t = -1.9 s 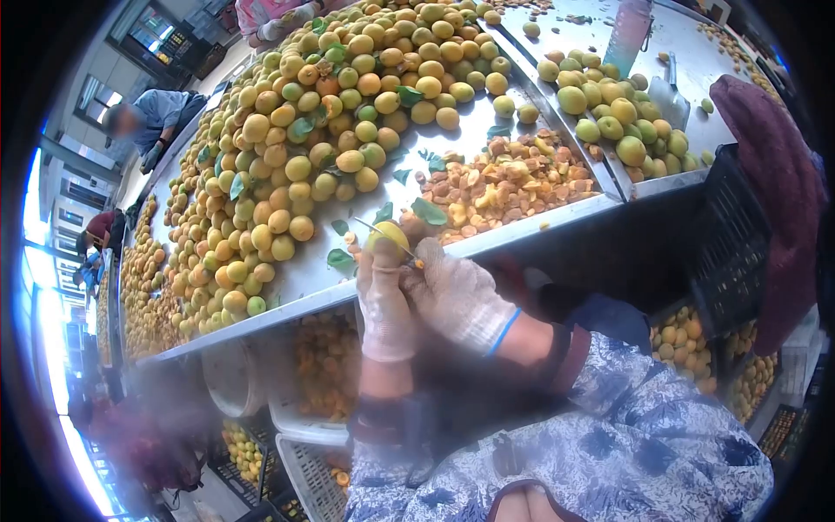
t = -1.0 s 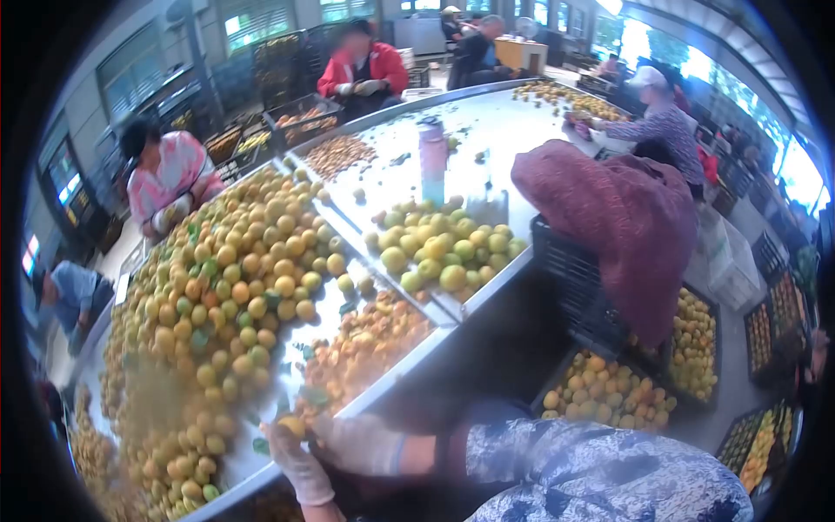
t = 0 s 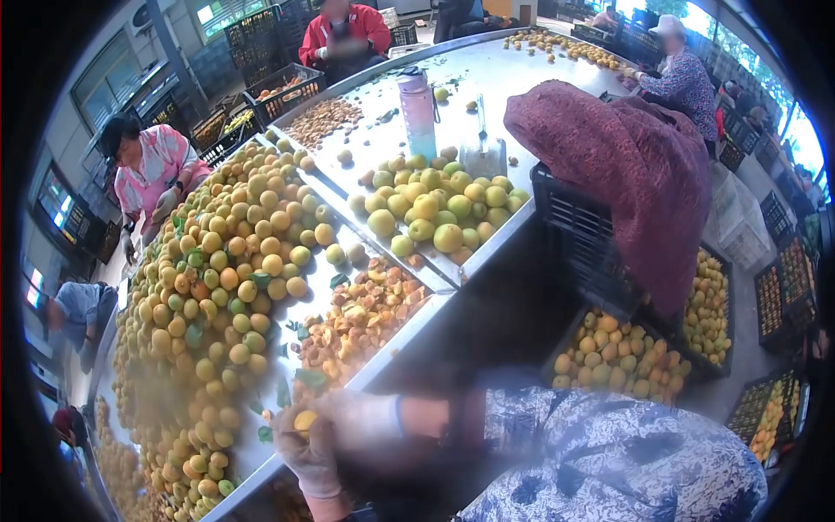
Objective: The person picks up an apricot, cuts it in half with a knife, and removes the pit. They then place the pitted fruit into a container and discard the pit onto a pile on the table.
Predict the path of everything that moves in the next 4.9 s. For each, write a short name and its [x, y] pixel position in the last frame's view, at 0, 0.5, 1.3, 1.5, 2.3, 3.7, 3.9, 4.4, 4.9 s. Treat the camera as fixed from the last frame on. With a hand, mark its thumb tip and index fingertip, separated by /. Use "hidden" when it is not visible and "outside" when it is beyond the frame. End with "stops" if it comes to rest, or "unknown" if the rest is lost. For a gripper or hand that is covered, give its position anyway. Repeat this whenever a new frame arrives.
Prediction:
curved knife with red handle: hidden [296, 418] [308, 391] [308, 383] [327, 375] [324, 341] [312, 353] [341, 367] hidden
yellow apricot: [307, 422] [301, 417] [274, 416] [277, 416] [320, 427] [361, 430] [360, 434] [351, 437] [299, 427]
left hand: [320, 418]/[307, 409] [293, 417]/[299, 406] [256, 415]/[261, 391] [257, 418]/[257, 393] [279, 408]/[304, 395] [338, 409]/[353, 412] [363, 415]/[348, 404] [311, 404]/[351, 416] [264, 419]/[303, 400]
right hand: [323, 435]/[314, 422] [311, 422]/[299, 408] [308, 418]/[294, 389] [305, 412]/[293, 382] [301, 352]/[287, 351] [307, 343]/[298, 359] [297, 354]/[292, 375] [329, 312]/[320, 334] [315, 439]/[308, 429]

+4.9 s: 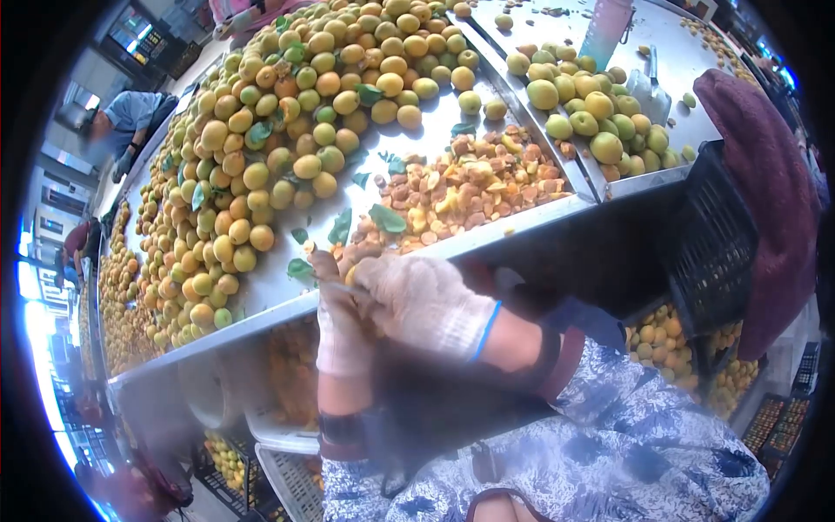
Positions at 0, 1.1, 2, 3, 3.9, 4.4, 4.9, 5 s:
curved knife with red handle: hidden [485, 163] [490, 144] [498, 119] [652, 115] [603, 155] [527, 191] [521, 193]
yellow-green apricot: hidden hidden hidden hidden hidden [428, 136] [428, 136] [392, 126]
bunch of green leaves: [342, 230] [342, 230] [346, 223] [401, 155] [579, 260] hidden hidden hidden
left hand: [313, 252]/[371, 244] [223, 358]/[232, 356] [331, 222]/[326, 214] [398, 156]/[392, 140] [576, 268]/[577, 263] [549, 275]/[554, 249] [329, 194]/[338, 179] [323, 197]/[333, 184]
right hand: [372, 300]/[369, 283] [458, 174]/[470, 154] [481, 160]/[484, 146] [502, 151]/[508, 146] [619, 103]/[620, 93] [599, 102]/[591, 106] [544, 144]/[535, 144] [534, 145]/[524, 145]

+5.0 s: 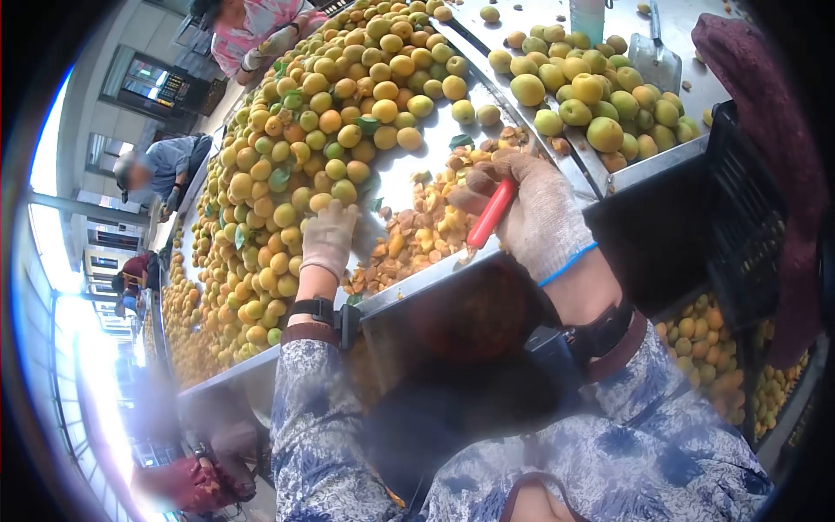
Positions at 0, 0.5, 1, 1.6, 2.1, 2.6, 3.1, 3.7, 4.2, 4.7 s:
curved knife with red handle: [493, 211] [369, 260] [372, 287] [370, 306] [363, 292] [361, 306] [358, 313] [362, 307] stops
yellow-green apricot: [322, 204] [250, 424] [275, 365] [282, 378] [251, 387] [207, 401] [206, 400] [215, 392] [209, 406] [234, 392]
left hand: [341, 228]/[349, 214] [319, 280]/[342, 266] [340, 289]/[381, 276] [338, 306]/[370, 302] [325, 294]/[364, 288] [300, 302]/[335, 285] [298, 305]/[331, 286] [307, 305]/[329, 284] [297, 309]/[333, 286] [318, 300]/[345, 283]
right hand: [499, 159]/[490, 160] [388, 295]/[384, 233] [386, 314]/[376, 253] [374, 339]/[359, 299] [374, 319]/[386, 300] [376, 330]/[384, 316] [373, 335]/[385, 324] [369, 327]/[383, 312] [367, 330]/[380, 316] [369, 324]/[384, 310]

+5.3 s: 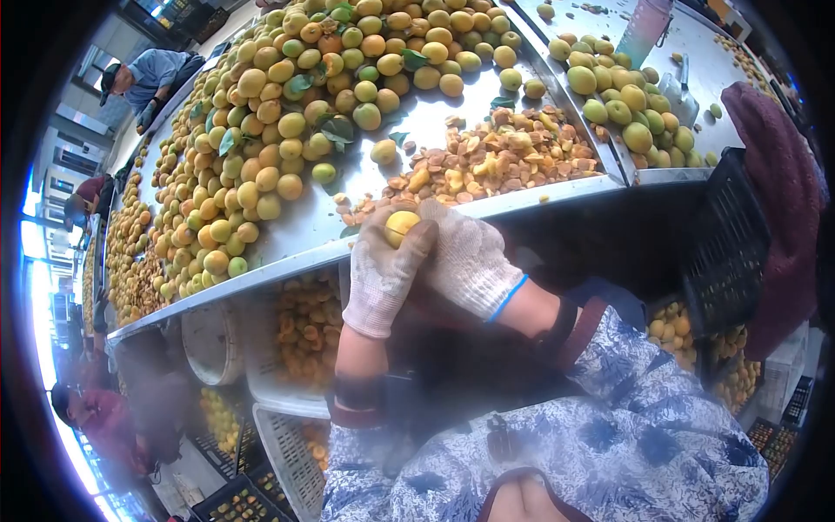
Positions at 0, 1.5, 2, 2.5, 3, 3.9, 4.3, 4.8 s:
curved knife with red handle: hidden [444, 209] [453, 215] [463, 204] [454, 188] [454, 196] [446, 176] [485, 184]
yellow-green apricot: [402, 228] [417, 220] [419, 248] [410, 223] [414, 224] hidden hidden hidden
left hand: [430, 226]/[410, 218] [400, 215]/[411, 219] [400, 241]/[407, 249] [393, 225]/[403, 229] [433, 238]/[407, 194] [444, 263]/[426, 229] [431, 260]/[408, 229] [439, 244]/[416, 218]
right hand: [411, 249]/[419, 229] [423, 235]/[424, 219] [437, 257]/[430, 240] [423, 222]/[435, 228] [435, 208]/[437, 222] [449, 232]/[430, 223] [444, 217]/[428, 214] [431, 211]/[421, 213]

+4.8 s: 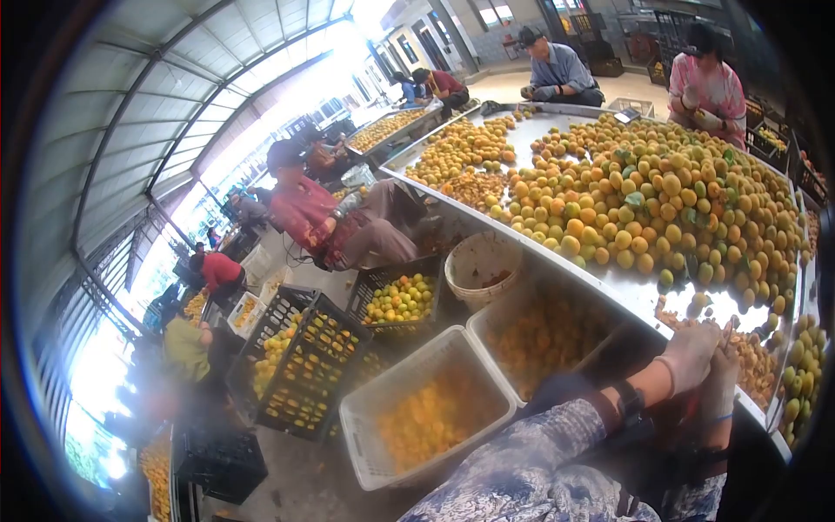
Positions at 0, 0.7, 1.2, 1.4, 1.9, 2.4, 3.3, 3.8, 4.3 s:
curved knife with red handle: [726, 363] [726, 390] [730, 385] hidden hidden hidden [713, 369] [717, 395] [755, 339]
left hand: [703, 360]/[706, 340] [532, 328]/[524, 314] [381, 435]/[382, 432] [385, 438]/[386, 433] [389, 445]/[390, 446] [394, 446]/[397, 447] [388, 441]/[394, 440] [390, 357]/[396, 359] [698, 284]/[707, 274]
right hand: [713, 343]/[708, 341] [758, 350]/[758, 346] [764, 367]/[761, 354] [744, 366]/[753, 350] [734, 342]/[729, 343] [704, 356]/[700, 350] [715, 358]/[712, 357] [737, 369]/[733, 376] [754, 336]/[745, 340]

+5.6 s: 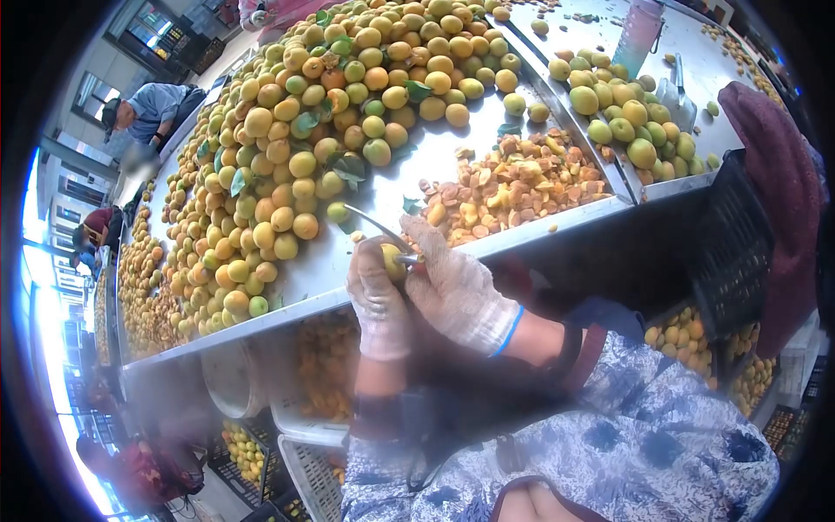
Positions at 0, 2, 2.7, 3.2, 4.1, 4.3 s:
curved knife with red handle: [398, 243] hidden hidden [408, 274] [404, 269] hidden
pale yellow apricot: [391, 262] hidden [391, 245] [398, 256] [432, 261] [434, 262]
left hand: [362, 246]/[397, 246] [371, 243]/[395, 229] [370, 243]/[405, 252] [379, 250]/[406, 250] [454, 264]/[438, 239] [455, 264]/[440, 241]
right hand: [414, 273]/[412, 219] [416, 286]/[424, 252] [414, 286]/[423, 251] [413, 283]/[419, 230] [454, 260]/[445, 257] [454, 274]/[448, 258]

